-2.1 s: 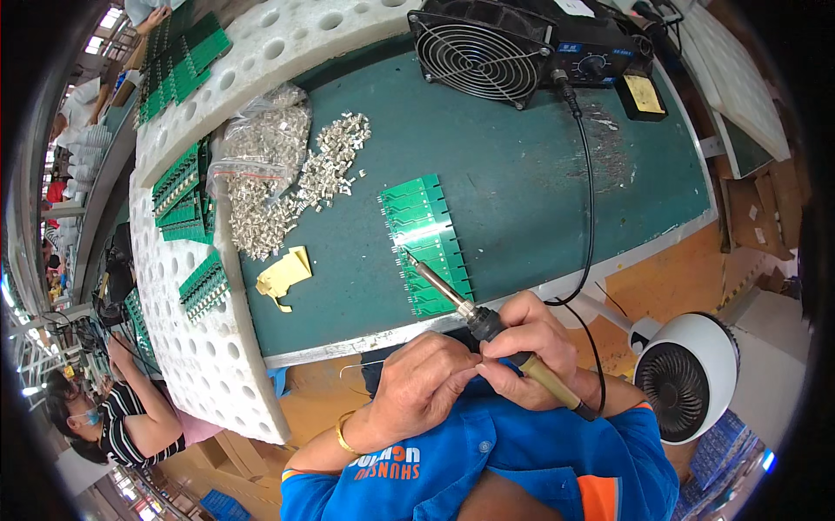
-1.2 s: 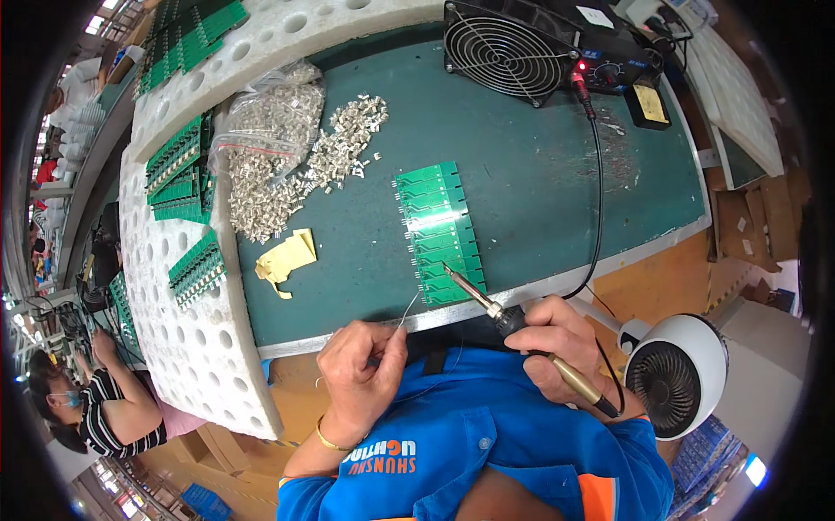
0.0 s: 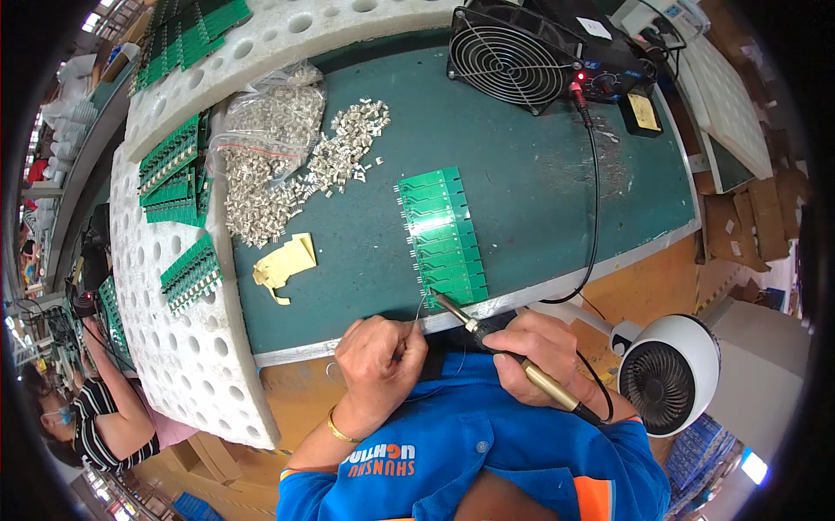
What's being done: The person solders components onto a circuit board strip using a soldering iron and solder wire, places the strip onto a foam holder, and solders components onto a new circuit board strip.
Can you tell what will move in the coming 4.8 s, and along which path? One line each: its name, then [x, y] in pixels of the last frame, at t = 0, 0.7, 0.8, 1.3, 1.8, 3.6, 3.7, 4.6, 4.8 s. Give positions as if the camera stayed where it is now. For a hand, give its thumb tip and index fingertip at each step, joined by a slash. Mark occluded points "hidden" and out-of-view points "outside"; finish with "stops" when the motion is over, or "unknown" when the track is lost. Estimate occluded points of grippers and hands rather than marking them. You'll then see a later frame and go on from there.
soldering iron with gold and black handle: [506, 349] [504, 349] [504, 349] [503, 353] [502, 352] [492, 364] stops
right hand: [495, 355]/[490, 339] [492, 354]/[489, 340] [491, 355]/[488, 340] [492, 356]/[488, 343] [490, 357]/[488, 341] [484, 377]/[481, 356] [484, 375]/[483, 355] [478, 381]/[475, 359] [479, 380]/[476, 359]

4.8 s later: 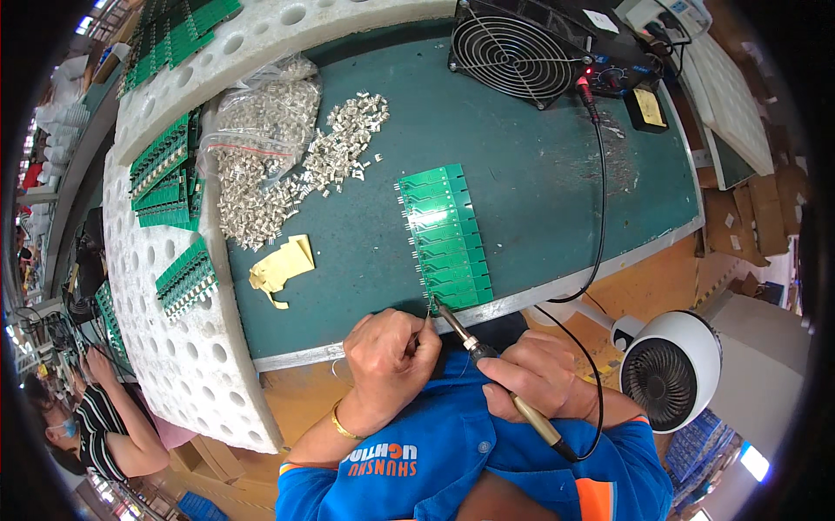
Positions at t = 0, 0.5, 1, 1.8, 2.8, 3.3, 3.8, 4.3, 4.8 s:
soldering iron with gold and black handle: [493, 369] [501, 368] [506, 368] [509, 362] [507, 366] [508, 366] [514, 357] [512, 360] [507, 365]
right hand: [483, 383]/[482, 363] [489, 381]/[488, 364] [497, 375]/[495, 359] [500, 366]/[500, 350] [499, 369]/[497, 353] [501, 368]/[498, 352] [510, 359]/[507, 341] [506, 363]/[503, 347] [501, 370]/[499, 353]

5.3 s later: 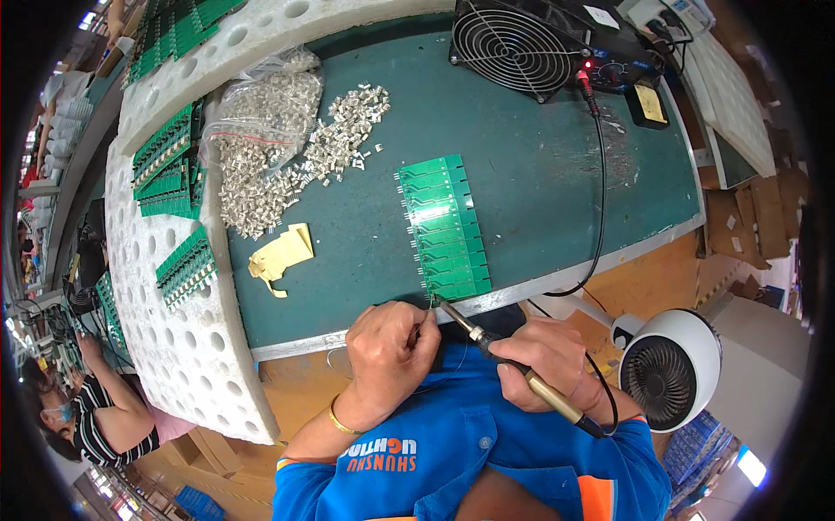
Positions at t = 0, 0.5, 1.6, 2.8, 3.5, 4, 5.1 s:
soldering iron with gold and black handle: [505, 356] [497, 367] [503, 370] [511, 353] [494, 288] [547, 271] [564, 309]
thin silver solder wire: [431, 309] [431, 312] [416, 310] [400, 306] [391, 250] [398, 222] [393, 232]
left hand: [432, 314]/[423, 326] [432, 318]/[424, 329] [417, 317]/[408, 325] [405, 312]/[392, 322] [386, 252]/[393, 243] [404, 222]/[404, 235] [407, 226]/[412, 237]
right hand: [498, 362]/[497, 346] [487, 379]/[490, 355] [486, 387]/[494, 362] [501, 375]/[505, 351] [473, 344]/[479, 301] [525, 322]/[537, 279] [570, 334]/[576, 305]

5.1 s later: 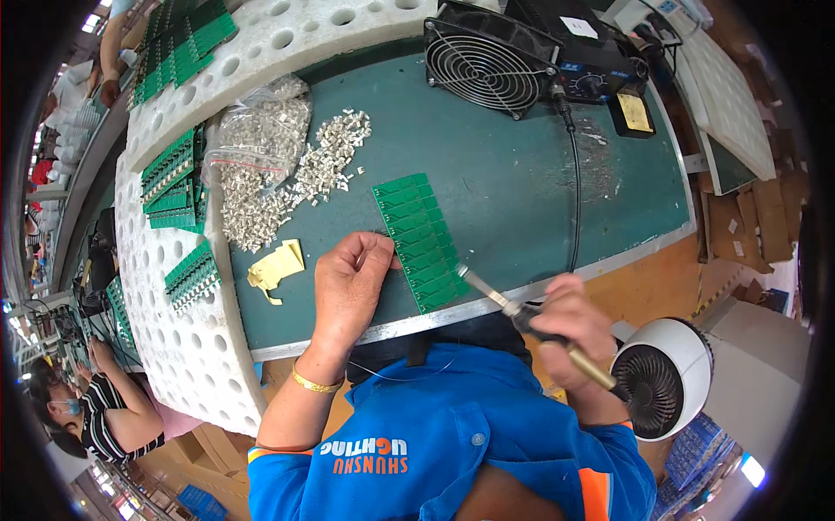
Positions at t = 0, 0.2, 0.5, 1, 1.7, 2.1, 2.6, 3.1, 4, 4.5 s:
soldering iron with gold and black handle: [528, 319] [516, 344] [506, 342] [503, 344] [491, 352] [503, 348] [489, 352] [485, 353] [483, 363] [493, 368]
thin silver solder wire: [374, 246] [372, 246] [368, 246] [366, 248] [362, 251] [361, 252] [360, 252] [357, 253] [330, 266] [322, 267]
green circuit board strip: [419, 242] [417, 243] [417, 243] [417, 241] [416, 241] [415, 241] [414, 241] [412, 238] [391, 247] [383, 247]
left hand: [386, 241]/[393, 251] [383, 239]/[390, 250] [380, 237]/[387, 248] [385, 241]/[386, 250] [383, 242]/[384, 253] [382, 244]/[383, 253] [382, 245]/[384, 253] [380, 245]/[382, 251] [357, 253]/[358, 258] [348, 258]/[352, 262]
right hand: [535, 342]/[540, 316] [508, 356]/[508, 334] [502, 357]/[500, 335] [498, 359]/[498, 338] [486, 365]/[485, 349] [497, 362]/[499, 349] [485, 364]/[485, 351] [481, 366]/[479, 357] [482, 379]/[481, 370] [491, 380]/[489, 378]

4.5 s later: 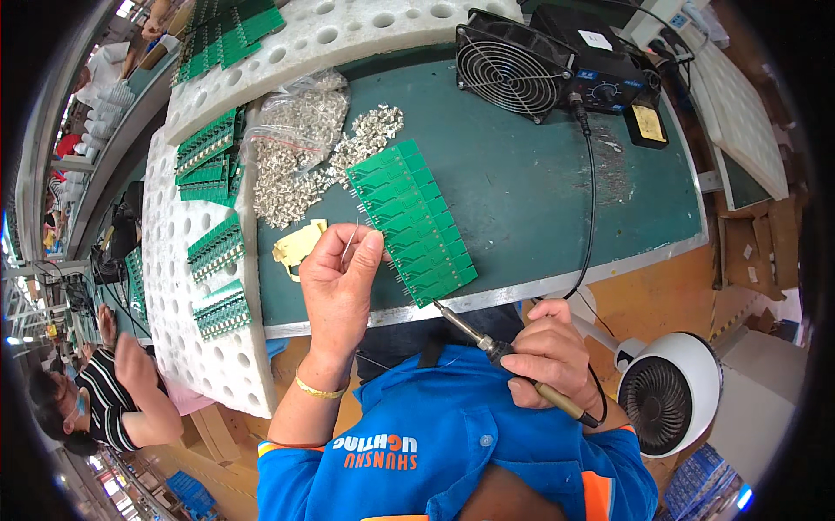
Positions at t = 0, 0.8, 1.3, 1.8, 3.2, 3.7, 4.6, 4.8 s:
soldering iron with gold and black handle: [506, 357] [508, 354] [500, 349] [519, 330] [441, 254] [443, 255] [459, 247] [463, 245]
thin silver solder wire: [350, 242] [343, 243] [346, 241] [340, 241] [324, 261] [323, 258] [346, 265] [356, 266]
green circuit board strip: [411, 223] [405, 219] [408, 220] [405, 223] [382, 249] [380, 243] [400, 247] [409, 252]
left hand: [376, 235]/[379, 241] [373, 236]/[373, 238] [372, 232]/[374, 235] [369, 230]/[371, 235] [347, 245]/[351, 258] [345, 240]/[349, 252] [368, 258]/[371, 262] [377, 261]/[379, 264]
right hand: [503, 372]/[502, 363] [505, 370]/[506, 363] [496, 369]/[496, 354] [527, 364]/[520, 328] [423, 274]/[427, 252] [426, 270]/[426, 249] [439, 265]/[441, 247] [442, 263]/[445, 245]

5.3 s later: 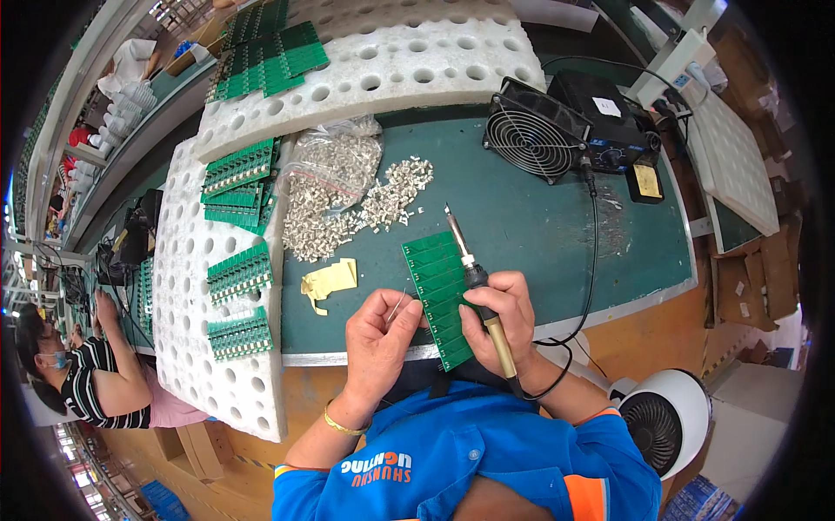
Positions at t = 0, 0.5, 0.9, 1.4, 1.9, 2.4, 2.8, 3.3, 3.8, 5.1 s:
soldering iron with gold and black handle: [481, 292] [484, 289] [490, 284] [494, 288] [497, 296] [501, 313] [504, 342] stops
thin silver solder wire: [395, 305] [404, 309] [416, 310] [417, 305] [410, 309] stops
left hand: [416, 304]/[415, 306] [423, 303]/[426, 296] [436, 304]/[437, 290] [429, 305]/[430, 291] [432, 308]/[428, 296] [429, 311]/[425, 306] stops
right hand: [462, 305]/[470, 290] [466, 303]/[471, 286] [470, 300]/[476, 282] [473, 302]/[481, 286] [476, 306]/[483, 294] [487, 331]/[495, 312] [505, 364]/[498, 339] stops

